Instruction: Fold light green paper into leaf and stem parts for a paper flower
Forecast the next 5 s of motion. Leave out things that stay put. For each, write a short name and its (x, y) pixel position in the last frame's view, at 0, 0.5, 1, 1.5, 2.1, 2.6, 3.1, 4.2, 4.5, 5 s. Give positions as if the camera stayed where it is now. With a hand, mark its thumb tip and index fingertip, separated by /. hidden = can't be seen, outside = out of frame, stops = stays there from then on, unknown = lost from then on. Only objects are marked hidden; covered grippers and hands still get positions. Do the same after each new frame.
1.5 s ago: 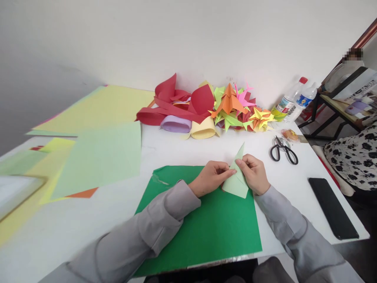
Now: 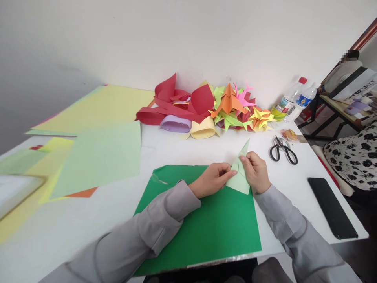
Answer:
folded light green paper: (240, 173) (242, 168) (242, 169) (240, 172) (236, 181) (238, 180) (238, 176) (241, 169) (235, 179) (233, 177)
left hand: (239, 172)/(225, 180) (236, 170)/(224, 178) (239, 175)/(226, 181) (237, 167)/(225, 181) (237, 168)/(223, 178) (238, 170)/(225, 179) (237, 169)/(224, 180) (232, 164)/(223, 176) (236, 167)/(227, 174) (233, 164)/(224, 170)
right hand: (241, 157)/(244, 165) (246, 153)/(249, 163) (246, 152)/(249, 162) (242, 155)/(246, 164) (234, 161)/(241, 172) (235, 160)/(241, 170) (239, 156)/(243, 167) (248, 150)/(250, 162) (235, 160)/(239, 170) (235, 160)/(240, 171)

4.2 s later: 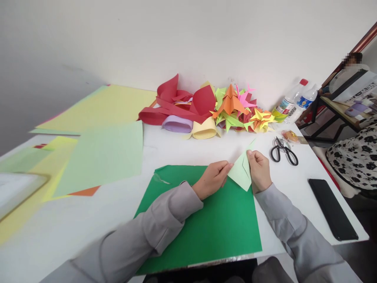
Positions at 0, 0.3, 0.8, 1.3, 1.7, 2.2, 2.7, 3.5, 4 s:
folded light green paper: (242, 170) (236, 179) (234, 177) (228, 182) (231, 177) (232, 195) stops
left hand: (232, 164)/(223, 176) (236, 167)/(228, 174) (234, 164)/(225, 170) (238, 172)/(225, 175) (230, 161)/(223, 167) (239, 178)/(228, 181) (240, 181)/(228, 184) stops
right hand: (249, 151)/(250, 163) (235, 160)/(240, 170) (236, 161)/(241, 171) (246, 161)/(233, 178) (237, 161)/(238, 168) (234, 165)/(237, 168) (236, 162)/(242, 168) (240, 159)/(239, 163) (240, 161)/(242, 163)

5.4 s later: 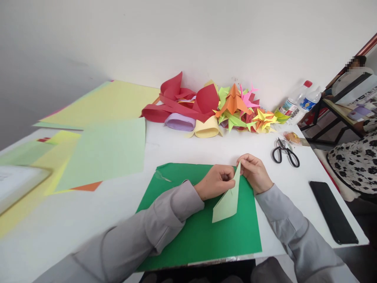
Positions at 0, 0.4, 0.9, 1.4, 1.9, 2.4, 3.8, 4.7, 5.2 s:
folded light green paper: (230, 197) (228, 196) (223, 195) (231, 186) (237, 190) (240, 191) (236, 186) (236, 184) (236, 179)
left hand: (235, 182)/(226, 183) (235, 181)/(226, 181) (226, 176)/(219, 179) (231, 163)/(225, 176) (231, 158)/(227, 161) (229, 156)/(224, 160) (238, 166)/(228, 170) (239, 166)/(228, 177) (242, 171)/(233, 179)
right hand: (240, 160)/(240, 163) (239, 160)/(240, 166) (230, 171)/(233, 170) (231, 173)/(234, 173) (232, 173)/(236, 175) (233, 178)/(238, 178) (233, 172)/(237, 173) (236, 164)/(243, 175) (237, 162)/(242, 173)

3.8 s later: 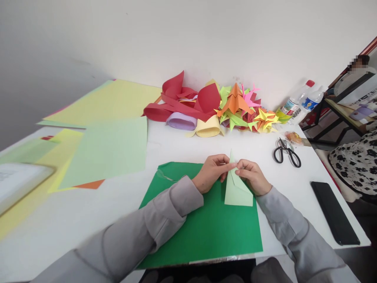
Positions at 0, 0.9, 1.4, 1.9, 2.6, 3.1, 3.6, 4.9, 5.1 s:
folded light green paper: (237, 186) (237, 183) (237, 178) (236, 177) (244, 167) (240, 172) (239, 173) (233, 172) (231, 167)
left hand: (240, 165)/(229, 170) (240, 166)/(229, 176) (243, 170)/(234, 178) (243, 170)/(233, 178) (240, 165)/(227, 176) (238, 164)/(233, 170) (237, 166)/(230, 173) (230, 155)/(219, 165) (226, 150)/(215, 161)
right hand: (235, 172)/(239, 173) (237, 164)/(244, 175) (239, 162)/(243, 173) (237, 163)/(241, 172) (252, 153)/(250, 163) (245, 156)/(244, 166) (242, 159)/(242, 168) (235, 165)/(247, 175) (244, 155)/(246, 173)

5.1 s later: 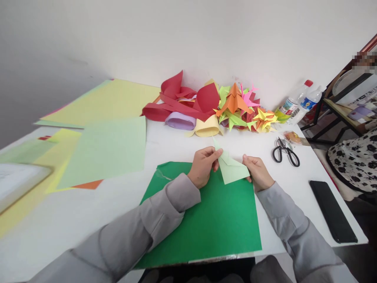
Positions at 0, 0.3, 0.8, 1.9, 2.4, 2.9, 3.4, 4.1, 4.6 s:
folded light green paper: (230, 167) (229, 164) (231, 159) (229, 164) stops
left hand: (225, 150)/(214, 160) (223, 148)/(213, 159) (228, 152)/(223, 156) (235, 165)/(233, 166) stops
right hand: (243, 155)/(245, 172) (240, 159)/(247, 173) (238, 161)/(240, 160) (235, 165)/(234, 165) (238, 163)/(236, 162) stops

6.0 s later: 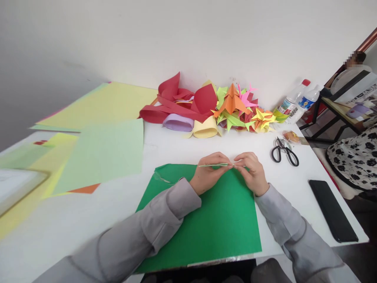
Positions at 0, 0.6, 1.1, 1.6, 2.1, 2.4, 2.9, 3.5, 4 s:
right hand: (236, 165)/(234, 168) (235, 164)/(236, 164) (235, 166)/(235, 169) (235, 166)/(235, 165) (235, 166)/(236, 166) (238, 164)/(240, 162) (234, 167)/(234, 166) stops

